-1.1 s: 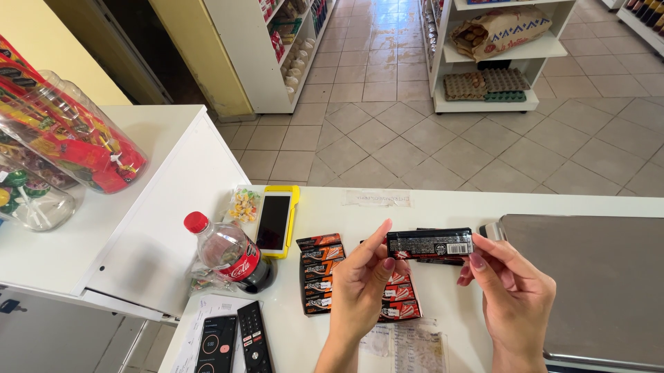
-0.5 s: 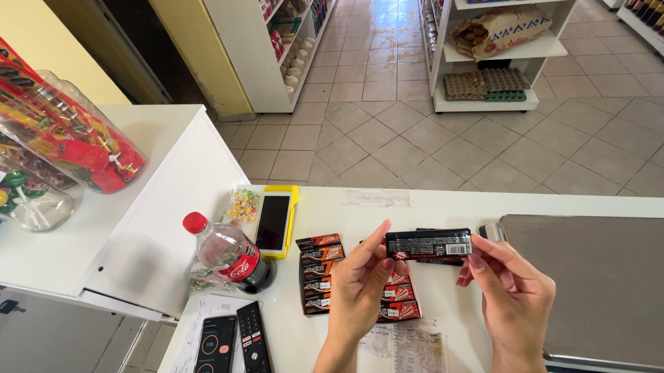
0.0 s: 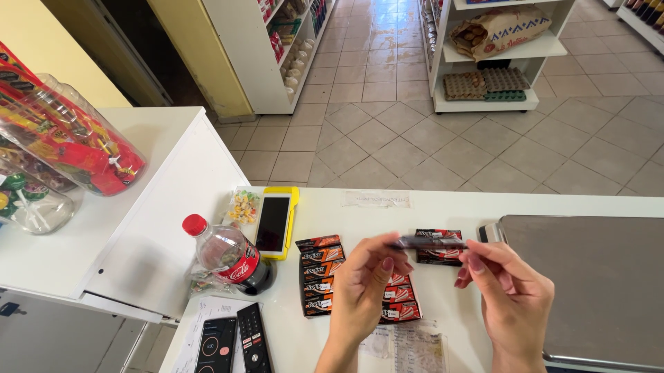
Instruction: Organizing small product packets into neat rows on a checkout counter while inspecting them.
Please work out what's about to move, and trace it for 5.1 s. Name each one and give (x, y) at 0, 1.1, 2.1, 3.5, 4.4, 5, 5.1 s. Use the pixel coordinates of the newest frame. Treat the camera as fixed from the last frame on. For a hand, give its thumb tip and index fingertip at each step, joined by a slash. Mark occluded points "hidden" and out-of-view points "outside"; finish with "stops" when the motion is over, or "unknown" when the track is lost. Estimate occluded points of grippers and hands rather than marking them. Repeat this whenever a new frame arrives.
red and black Topline gum pack: (431, 242) (407, 259) (414, 267) (408, 256) (414, 256) (419, 254) (422, 252)
left hand: (388, 259)/(399, 240) (407, 276)/(407, 259) (413, 271)/(412, 248) (389, 274)/(394, 261) (386, 269)/(389, 243) (387, 268)/(381, 235) (389, 268)/(381, 235)
right hand: (472, 263)/(468, 247) (421, 266)/(418, 257) (432, 266)/(432, 243) (422, 271)/(412, 253) (439, 270)/(443, 234) (459, 267)/(462, 233) (461, 267)/(464, 233)

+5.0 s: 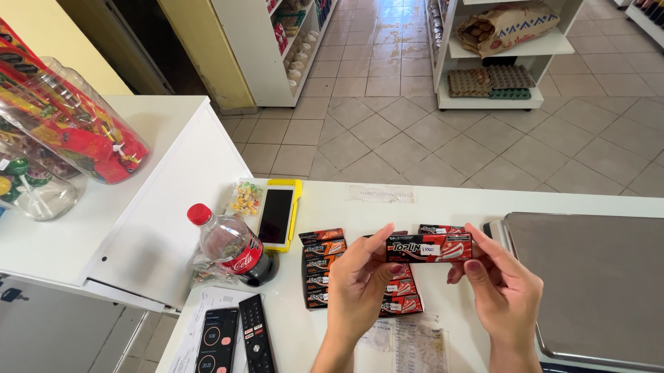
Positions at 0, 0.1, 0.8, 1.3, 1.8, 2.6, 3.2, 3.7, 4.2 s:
red and black Topline gum pack: (428, 248) (431, 247) (430, 243) (431, 244) (449, 249) (445, 271) (443, 267) (442, 269) (443, 262)
red and black Topline gum pack: (394, 288) (394, 288) (394, 288) (394, 288) (394, 288) (397, 287) (397, 289) (400, 290) (407, 275)
left hand: (395, 262)/(391, 229) (397, 262)/(391, 228) (393, 258)/(392, 225) (393, 257)/(394, 227) (415, 263)/(416, 234) (392, 315)/(389, 294) (383, 309)/(390, 293) (392, 290)/(395, 281) (407, 269)/(403, 264)
right hand: (469, 262)/(472, 228) (470, 262)/(474, 228) (471, 256)/(473, 225) (471, 257)/(473, 224) (469, 257)/(472, 235) (439, 280)/(474, 257) (438, 275)/(474, 250) (441, 277)/(478, 253) (431, 274)/(428, 259)

